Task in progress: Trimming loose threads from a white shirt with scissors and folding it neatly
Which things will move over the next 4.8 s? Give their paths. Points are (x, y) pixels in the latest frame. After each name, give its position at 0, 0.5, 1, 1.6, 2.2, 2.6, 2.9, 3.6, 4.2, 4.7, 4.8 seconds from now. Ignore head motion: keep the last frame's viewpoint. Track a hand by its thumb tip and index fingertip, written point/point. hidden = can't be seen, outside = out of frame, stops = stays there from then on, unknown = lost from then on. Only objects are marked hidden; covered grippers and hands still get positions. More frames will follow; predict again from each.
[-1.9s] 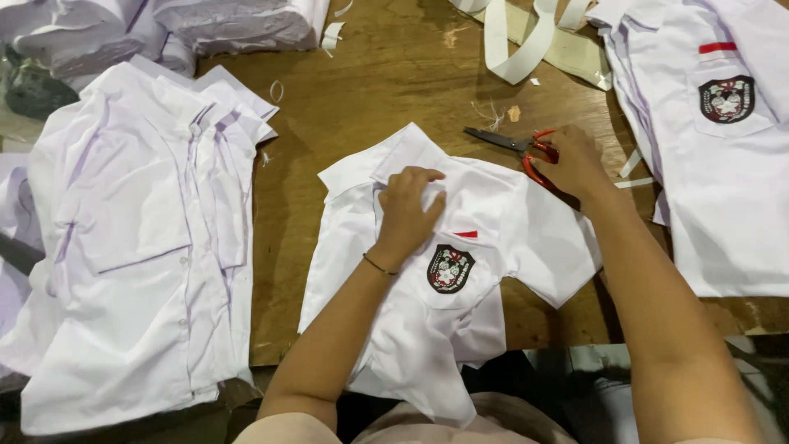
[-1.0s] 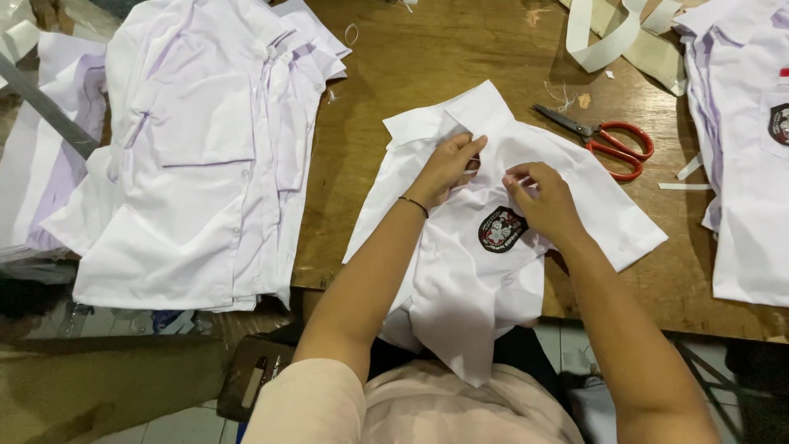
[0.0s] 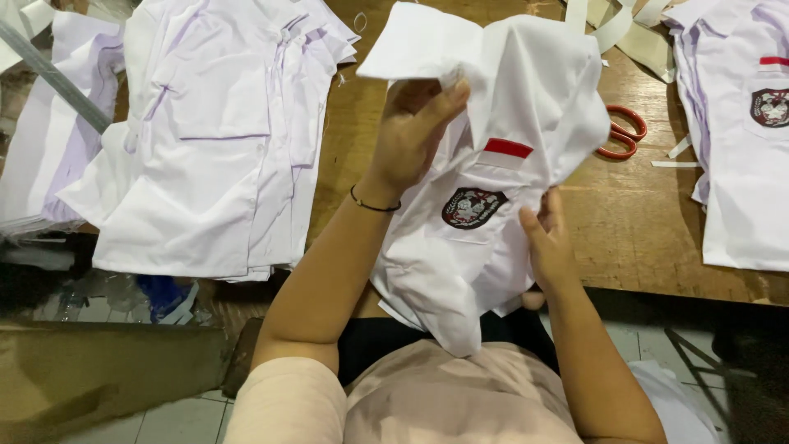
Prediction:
white shirt with black badge and red flag patch: (475, 203) (479, 200) (462, 229) (439, 202) (473, 179) (456, 212) (465, 205) (453, 206) (452, 209) (443, 206) (444, 211)
left hand: (467, 92)/(475, 86) (414, 213)/(400, 209) (491, 142)/(454, 142) (463, 60)/(443, 69) outside (353, 115)/(348, 87) (336, 143)/(318, 113) (314, 152)/(308, 160) (351, 118)/(319, 112) (554, 181)/(550, 182) (543, 205)/(546, 194)
right hand: (524, 207)/(529, 176) (539, 179)/(571, 145) (511, 234)/(505, 218) (492, 270)/(500, 259) (679, 151)/(712, 199) (576, 185)/(580, 167) (592, 250)/(632, 185) (606, 288)/(583, 275) (595, 224)/(595, 206) (563, 242)/(567, 227) (572, 234)/(580, 220)

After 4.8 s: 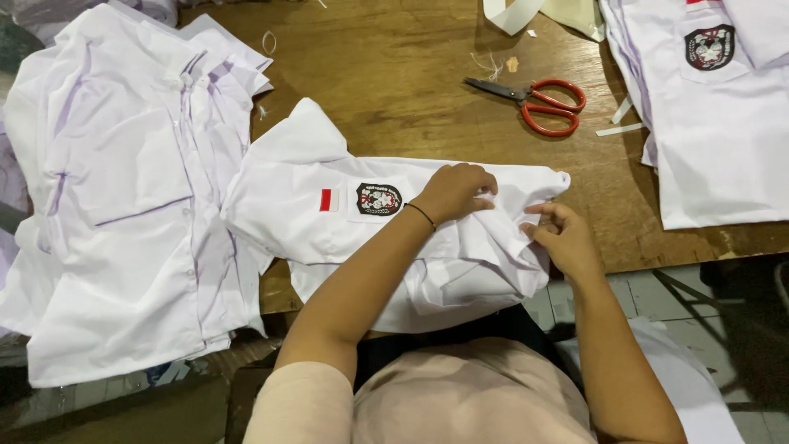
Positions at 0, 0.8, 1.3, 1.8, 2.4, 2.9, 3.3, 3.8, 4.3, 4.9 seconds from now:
white shirt with black badge and red flag patch: (394, 228) (412, 225) (415, 224) (408, 209) (406, 212) (426, 209) (424, 212) (418, 214) (426, 220) (432, 212)
left hand: (490, 204)/(490, 192) (505, 128)/(491, 126) (419, 153)/(404, 154) (370, 125)/(354, 125) (259, 198)/(231, 207) (241, 175)/(233, 196) (244, 217)/(250, 222) (215, 221)/(215, 229) (273, 218)/(244, 206) (257, 149)/(251, 147)
right hand: (525, 228)/(530, 210) (569, 137)/(574, 124) (556, 143)/(572, 142) (548, 132)/(555, 142) (547, 169)/(551, 182) (583, 128)/(592, 135) (560, 164)/(567, 182) (579, 154)/(587, 174) (553, 143)/(573, 143) (566, 108)/(574, 119)

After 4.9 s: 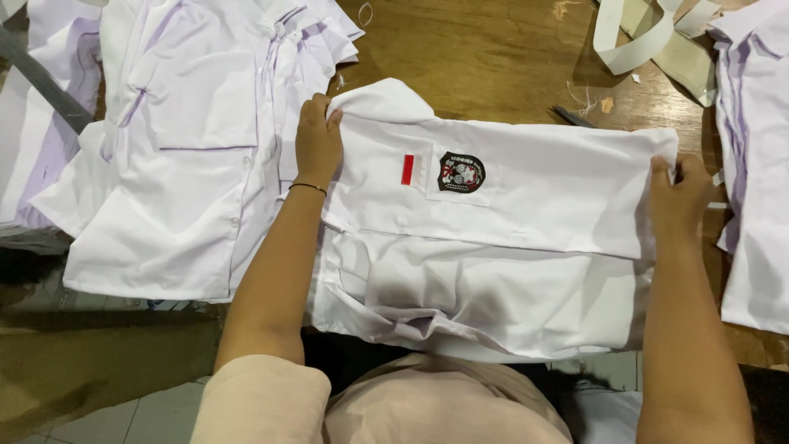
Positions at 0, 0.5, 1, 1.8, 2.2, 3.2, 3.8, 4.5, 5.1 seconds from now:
white shirt with black badge and red flag patch: (483, 224) (478, 228) (478, 228) (469, 235) (470, 229) (475, 229) (459, 232) (481, 224) (469, 229)
red-handled scissors: (584, 122) (584, 122) (584, 122) (584, 122) (584, 122) (584, 122) (584, 122) (624, 138) (694, 71)
left hand: (336, 112)/(331, 109) (423, 186)/(427, 162) (310, 267)/(320, 262) (411, 212)/(412, 193) (421, 203)/(421, 195) (423, 192)/(422, 184) (624, 143)/(622, 140) (623, 151)/(642, 142) (652, 159)/(673, 142)
right hand: (660, 160)/(664, 174) (554, 190)/(558, 181) (405, 325)/(404, 306) (436, 233)/(440, 225) (441, 212)/(442, 202) (578, 146)/(575, 143) (660, 161)/(661, 145) (657, 162)/(656, 145) (702, 126)/(714, 114)

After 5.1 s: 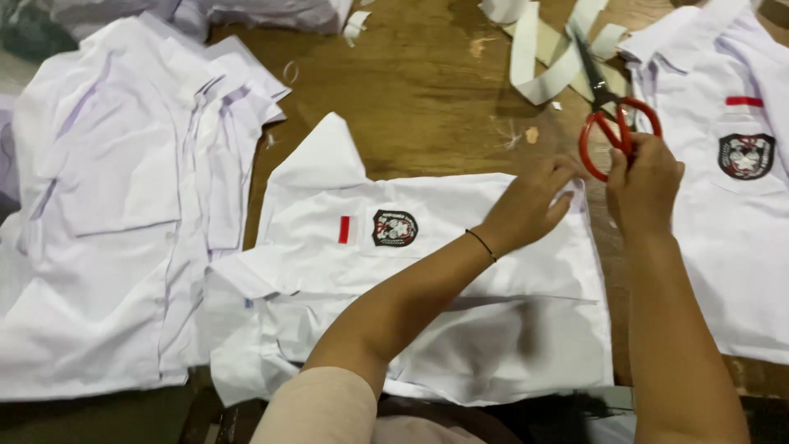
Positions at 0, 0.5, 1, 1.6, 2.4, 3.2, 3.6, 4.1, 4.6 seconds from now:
white shirt with black badge and red flag patch: (413, 277) (404, 284) (400, 280) (397, 283) (400, 285) (399, 283) (404, 281) (400, 281) (407, 279)
red-handled scissors: (605, 101) (461, 237) (446, 266) (437, 265) (434, 265) (450, 261) stops
left hand: (570, 196)/(585, 179) (372, 267)/(381, 257) (356, 259)/(356, 253) (352, 252)/(351, 251) (354, 250)/(353, 252) (347, 242)/(347, 246) (355, 245)/(355, 248) (352, 247)/(354, 253) (356, 218)/(357, 206)
right hand: (620, 154)/(630, 142) (432, 267)/(446, 255) (436, 299)/(451, 273) (433, 293)/(444, 264) (437, 290)/(442, 269) (437, 289)/(445, 266) (439, 291)/(450, 268) (435, 295)/(447, 270) (438, 292)/(455, 269)

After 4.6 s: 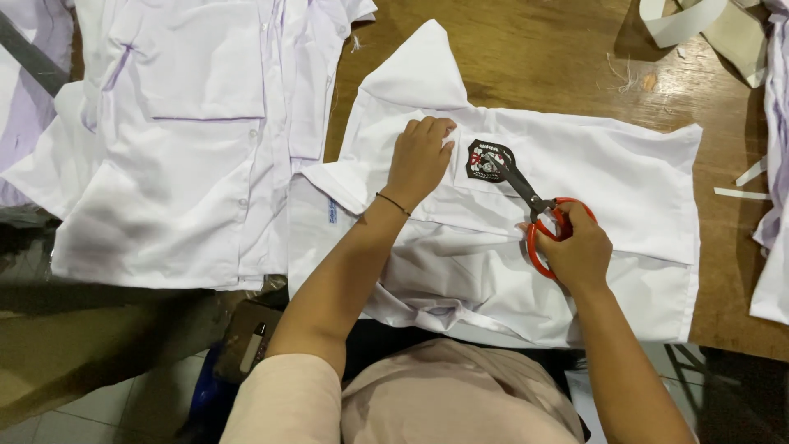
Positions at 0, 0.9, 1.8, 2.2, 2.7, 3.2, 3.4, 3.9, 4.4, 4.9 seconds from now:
red-handled scissors: (539, 207) (538, 207) (528, 186) (523, 165) (524, 164) (523, 163) (523, 164) (520, 166) (519, 165) (514, 160)
left hand: (449, 144)/(452, 130) (452, 129)/(449, 130) (447, 124)/(446, 125) (451, 130)/(449, 128) (452, 130)/(450, 131) (452, 131)/(450, 129) (452, 133)/(450, 132) (452, 128)/(449, 130) stops
right hand: (533, 232)/(556, 211) (528, 231)/(554, 210) (524, 211)/(553, 185) (525, 186)/(549, 161) (523, 187)/(546, 165) (522, 187)/(544, 164) (524, 188)/(543, 165) (521, 187)/(544, 162) (523, 188)/(545, 161) (518, 181)/(539, 157)

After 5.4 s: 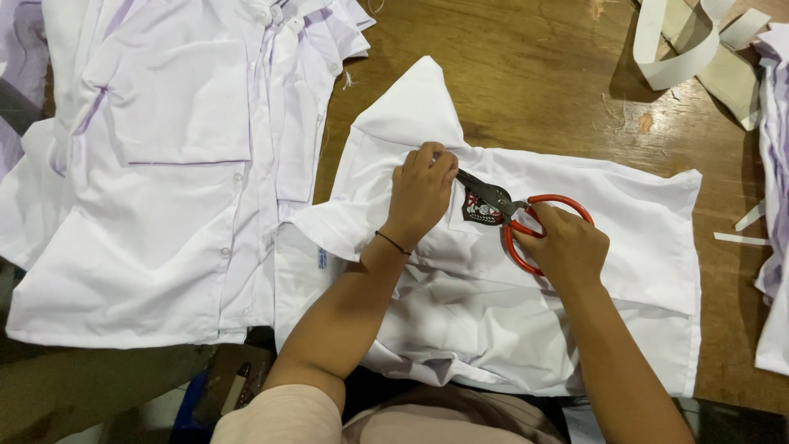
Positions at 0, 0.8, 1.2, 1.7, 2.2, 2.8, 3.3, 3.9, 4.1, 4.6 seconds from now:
red-handled scissors: (510, 208) (557, 202) (601, 242) (606, 258) (602, 259) (599, 259) (595, 259) (595, 261) (591, 271) (533, 261)
left hand: (453, 170)/(450, 172) (447, 166)/(443, 172) (452, 190)/(441, 197) (441, 237)/(443, 225) (445, 230)/(448, 226) (444, 229)/(444, 219) (441, 223)/(444, 223) (444, 229)/(446, 221) (443, 225)/(444, 224) (443, 221)/(444, 220)
right hand: (517, 230)/(537, 209) (540, 237)/(553, 217) (628, 276)/(579, 267) (619, 275)/(574, 274) (602, 277)/(568, 273) (591, 277)/(565, 271) (587, 281)/(561, 273) (587, 283)/(560, 273) (588, 289)/(562, 279) (543, 292)/(563, 260)

